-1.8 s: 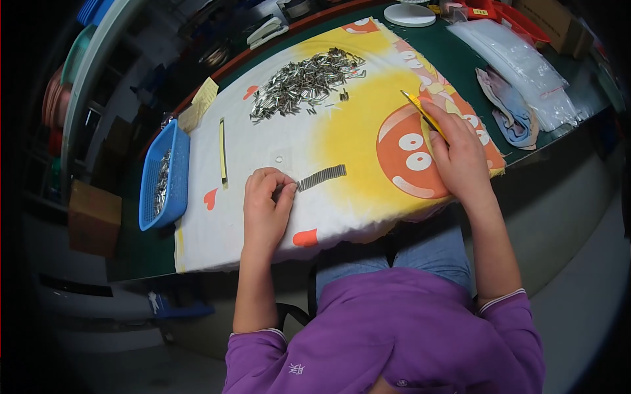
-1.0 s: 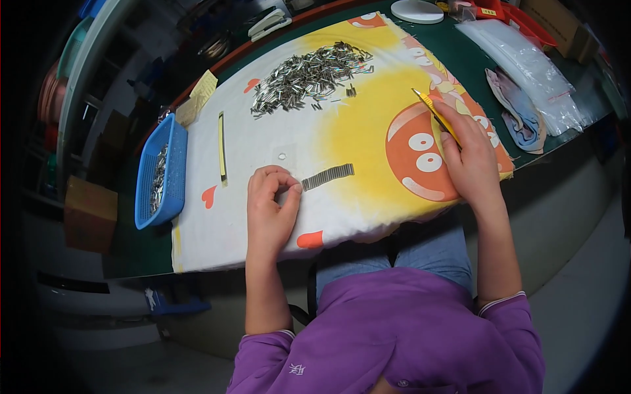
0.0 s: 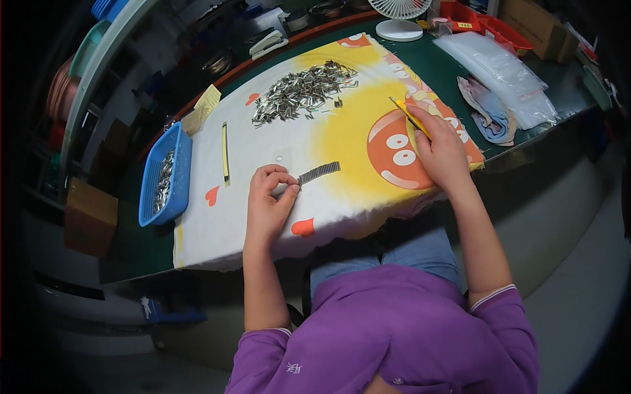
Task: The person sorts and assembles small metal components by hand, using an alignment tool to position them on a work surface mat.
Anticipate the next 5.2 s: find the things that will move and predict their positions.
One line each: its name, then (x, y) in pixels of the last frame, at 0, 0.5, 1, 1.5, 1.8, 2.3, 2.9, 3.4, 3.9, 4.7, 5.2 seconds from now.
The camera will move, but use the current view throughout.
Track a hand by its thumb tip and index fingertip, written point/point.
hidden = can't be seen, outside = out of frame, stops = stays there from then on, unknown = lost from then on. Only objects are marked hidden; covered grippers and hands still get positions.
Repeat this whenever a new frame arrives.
yellow utility knife: (412, 118) (415, 120) (404, 167) (354, 213) (349, 213) (346, 211) (352, 204) (398, 131) stops
small metal piece: hidden (299, 185) (296, 202) (319, 201) (319, 200) (319, 200) (316, 205) (295, 182) (295, 187) hidden hidden
left hand: (294, 188)/(293, 185) (293, 194)/(293, 189) (291, 206)/(287, 204) (313, 206)/(307, 205) (311, 206)/(306, 206) (311, 205)/(305, 206) (307, 208)/(302, 207) (290, 187)/(286, 183) (290, 195)/(285, 187) (318, 180)/(314, 166) (329, 175)/(327, 166)
right hand: (422, 133)/(413, 107) (423, 135)/(414, 109) (412, 187)/(404, 156) (371, 236)/(357, 204) (364, 237)/(349, 204) (359, 238)/(346, 204) (369, 221)/(353, 192) (405, 147)/(398, 120) stops

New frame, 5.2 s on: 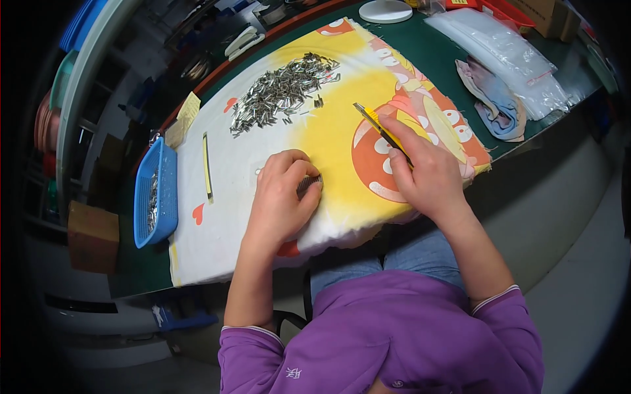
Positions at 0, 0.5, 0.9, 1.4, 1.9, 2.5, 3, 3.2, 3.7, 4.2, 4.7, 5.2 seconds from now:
yellow utility knife: (385, 132) (387, 133) (390, 132) (335, 238) (320, 241) (321, 239) (319, 238) (319, 238) (319, 238) (318, 238) (318, 237) (396, 126)
small metal piece: hidden hidden hidden (291, 225) (292, 227) (292, 226) (293, 226) (292, 226) (291, 226) (291, 227) (293, 227) (276, 223)
left hand: (314, 186)/(310, 176) (316, 176)/(314, 173) (275, 211)/(272, 211) (286, 230)/(281, 228) (287, 231)/(279, 232) (288, 230)/(281, 233) (288, 230)/(280, 233) (290, 230)/(281, 233) (286, 231)/(279, 235) (286, 231)/(279, 235) (288, 230)/(281, 235) (271, 223)/(268, 220)
right hand: (395, 152)/(387, 120) (396, 151)/(386, 120) (399, 150)/(388, 118) (359, 257)/(335, 228) (337, 263)/(317, 235) (339, 265)/(314, 235) (338, 259)/(317, 232) (338, 260)/(316, 233) (337, 260)/(317, 232) (336, 261)/(316, 232) (339, 260)/(316, 234) (406, 146)/(391, 112)

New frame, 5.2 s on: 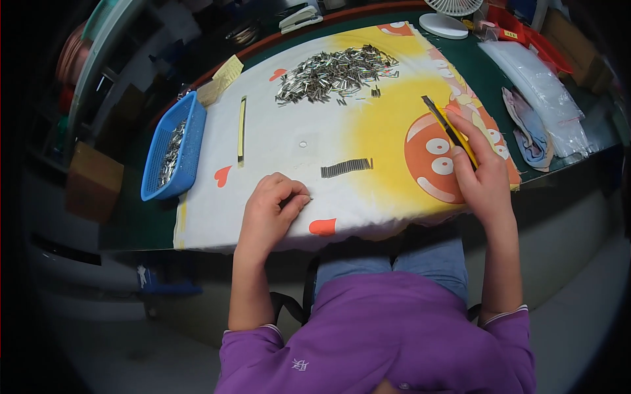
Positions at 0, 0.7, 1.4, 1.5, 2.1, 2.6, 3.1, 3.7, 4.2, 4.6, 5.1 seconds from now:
yellow utility knife: (452, 131) (456, 130) (457, 130) (460, 127) (469, 122) (474, 120) stops
long pale yellow alignment strip: (242, 131) (242, 131) (242, 131) (242, 131) (241, 125) (219, 139) (330, 115) (344, 153) stops
small metal piece: (310, 199) (320, 169) hidden hidden hidden hidden hidden hidden hidden hidden hidden
left hand: (305, 198)/(303, 194) (311, 170)/(321, 141) (313, 173)/(315, 135) (313, 173)/(314, 135) (240, 151)/(231, 154) (205, 170)/(204, 170) (285, 140)/(283, 139) (305, 185)/(302, 174) (311, 186)/(308, 175) (308, 182)/(303, 172) (313, 181)/(313, 171)
right hand: (459, 151)/(452, 117) (460, 146)/(457, 115) (460, 145)/(458, 114) (463, 144)/(461, 111) (472, 137)/(466, 117) (467, 129)/(465, 101) (386, 118)/(369, 96) (406, 161)/(400, 149) (403, 169)/(399, 157) (402, 162)/(400, 152) (384, 167)/(383, 158)

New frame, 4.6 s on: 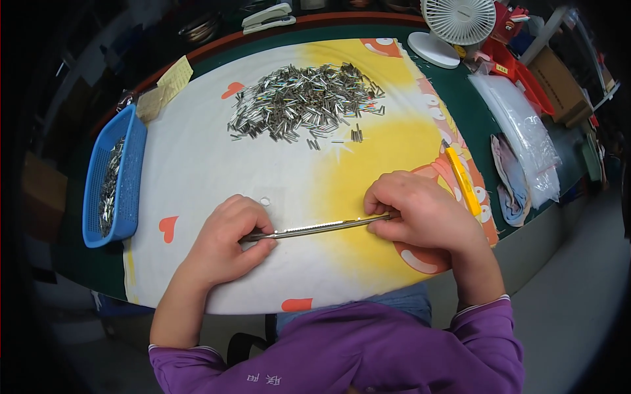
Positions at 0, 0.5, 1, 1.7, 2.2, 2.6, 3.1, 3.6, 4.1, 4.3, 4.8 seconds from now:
long pale yellow alignment strip: (317, 229) (317, 230) (314, 222) (314, 220) (315, 223) (314, 224) (314, 230) (316, 236) (317, 237) (317, 239) (316, 242)
row of aligned metal pieces: (315, 227) (316, 227) (314, 218) (314, 214) (315, 220) (315, 221) (316, 226) (318, 235) (318, 237) (318, 241) (317, 243)
left hand: (269, 241)/(263, 232) (274, 240)/(274, 232) (275, 233)/(273, 225) (274, 230)/(274, 223) (275, 236)/(273, 228) (276, 238)/(274, 229) (276, 246)/(278, 235) (278, 244)/(280, 238) (278, 245)/(274, 237) (277, 251)/(272, 243) (279, 251)/(270, 246)
right hand: (379, 224)/(377, 213) (358, 228)/(358, 220) (357, 219)/(357, 211) (355, 213)/(355, 208) (358, 219)/(356, 211) (359, 222)/(357, 214) (363, 226)/(363, 218) (360, 229)/(360, 223) (358, 229)/(356, 219) (360, 234)/(358, 224) (361, 237)/(360, 228)

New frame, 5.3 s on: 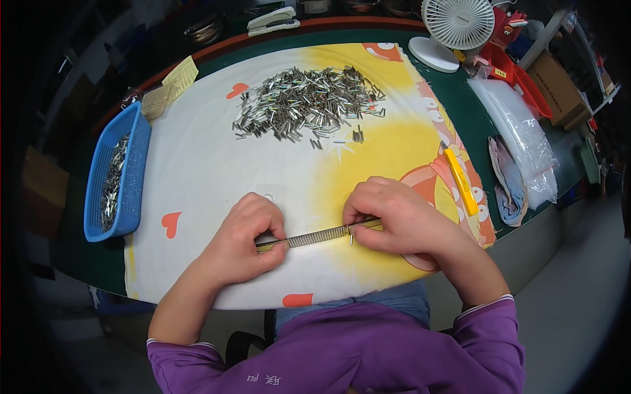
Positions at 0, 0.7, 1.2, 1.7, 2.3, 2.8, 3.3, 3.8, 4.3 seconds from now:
right hand: (359, 232)/(355, 223) (357, 236)/(356, 226) (357, 235)/(353, 222) (357, 243)/(352, 239) (358, 231)/(359, 223) (354, 218)/(351, 210) (354, 216)/(350, 208) (358, 231)/(356, 221) (358, 233)/(358, 224)

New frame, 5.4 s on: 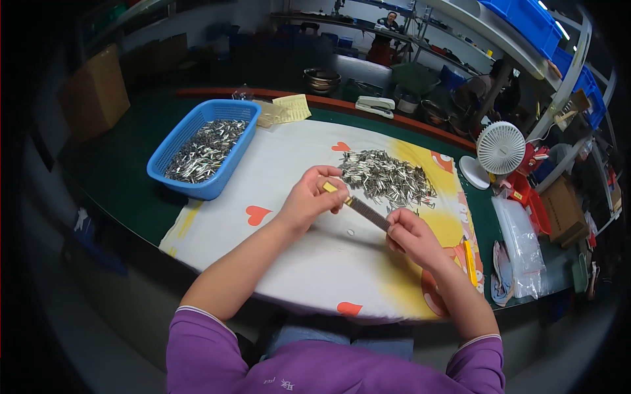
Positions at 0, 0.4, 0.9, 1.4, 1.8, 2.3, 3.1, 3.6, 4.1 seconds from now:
long pale yellow alignment strip: (369, 213) (262, 111) (222, 126) (249, 118) (277, 110) (320, 101) (420, 192) (449, 224) (449, 224)
row of aligned metal pieces: (370, 214) (268, 112) (229, 125) hidden hidden hidden hidden hidden hidden
small bunch of loose metal pieces: hidden hidden hidden hidden hidden hidden (376, 196) (375, 201) (373, 223)
left hand: (342, 203)/(342, 183) (293, 141)/(297, 137) (270, 132)/(272, 133) (276, 147)/(275, 139) (290, 160)/(292, 151) (323, 170)/(328, 175) (319, 188)/(317, 178) (366, 211)/(373, 192) (369, 236)/(375, 216)
right hand: (387, 235)/(386, 234) (284, 122)/(286, 127) (241, 130)/(242, 142) (218, 132)/(220, 142) (209, 126)/(216, 133) (326, 113)/(311, 110) (423, 214)/(429, 197) (379, 214)/(385, 196) (382, 238)/(380, 224)

